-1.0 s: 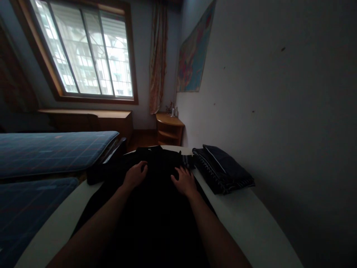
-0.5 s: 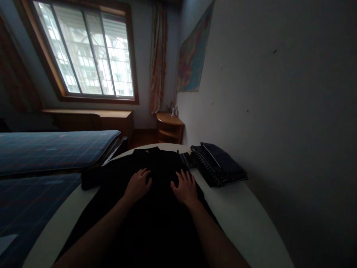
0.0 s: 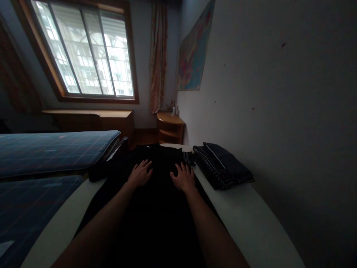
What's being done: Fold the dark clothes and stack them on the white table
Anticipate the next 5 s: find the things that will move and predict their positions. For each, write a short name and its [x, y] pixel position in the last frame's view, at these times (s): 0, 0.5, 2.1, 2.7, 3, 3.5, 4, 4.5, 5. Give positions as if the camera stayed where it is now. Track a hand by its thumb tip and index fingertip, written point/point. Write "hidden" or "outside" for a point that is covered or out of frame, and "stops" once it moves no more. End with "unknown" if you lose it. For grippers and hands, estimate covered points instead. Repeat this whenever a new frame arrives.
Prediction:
black shirt with striped cuffs: [156, 194] [153, 201] [151, 201] [149, 205] [145, 214] [147, 211] [147, 203] stops
left hand: [151, 170]/[151, 162] [151, 179]/[152, 171] [147, 171]/[148, 168] [149, 180]/[149, 173] [153, 203]/[154, 190] [145, 175]/[140, 167] [138, 174]/[136, 164] [138, 175]/[136, 165] [148, 174]/[147, 165]
right hand: [171, 173]/[177, 165] [175, 180]/[176, 174] outside outside/[161, 254] unknown

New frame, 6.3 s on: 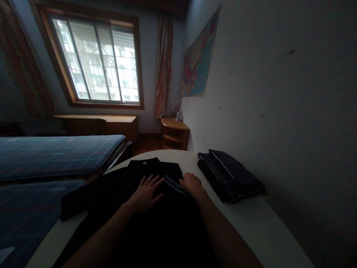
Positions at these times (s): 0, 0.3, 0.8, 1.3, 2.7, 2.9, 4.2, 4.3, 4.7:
black shirt with striped cuffs: [148, 213] [150, 212] [149, 210] [147, 210] [132, 220] [131, 220] [154, 198] stops
left hand: [162, 195]/[164, 179] [166, 187]/[166, 175] [184, 170]/[179, 169] [177, 168]/[175, 169] [157, 179]/[158, 170] [157, 180]/[157, 171] [169, 164]/[165, 159] [167, 163]/[163, 158] [169, 167]/[167, 164]
right hand: [181, 180]/[184, 180] [182, 182]/[185, 176] [189, 197]/[194, 196] [185, 193]/[187, 196] outside outside [192, 234]/[191, 220] [196, 258]/[199, 235] outside/[200, 246]

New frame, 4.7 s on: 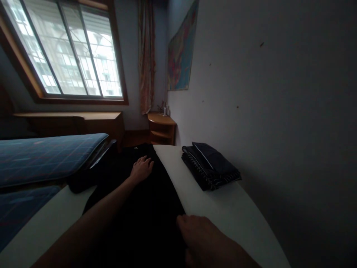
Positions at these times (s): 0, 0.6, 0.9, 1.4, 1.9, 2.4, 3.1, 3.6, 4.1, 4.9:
black shirt with striped cuffs: [137, 197] [134, 207] stops
left hand: [153, 162]/[151, 159] [155, 181]/[154, 171] [151, 180]/[151, 171] [153, 184]/[151, 171] [144, 178]/[146, 170] [148, 179]/[147, 171] [148, 179]/[148, 171] [148, 179]/[150, 173] [146, 175]/[150, 172] [149, 178]/[150, 173]
right hand: [191, 254]/[180, 234] outside [181, 264]/[187, 258] [151, 249]/[151, 209] [181, 209]/[183, 205] [190, 211]/[193, 214] [191, 216]/[192, 219] [184, 227]/[187, 221] [191, 213]/[194, 215] outside

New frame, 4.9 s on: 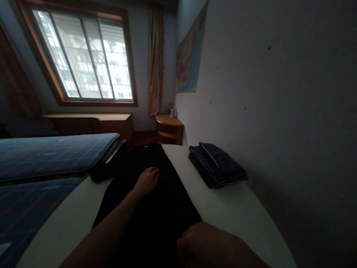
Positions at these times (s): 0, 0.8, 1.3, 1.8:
right hand: [191, 265]/outside outside outside [165, 240]/[161, 205]

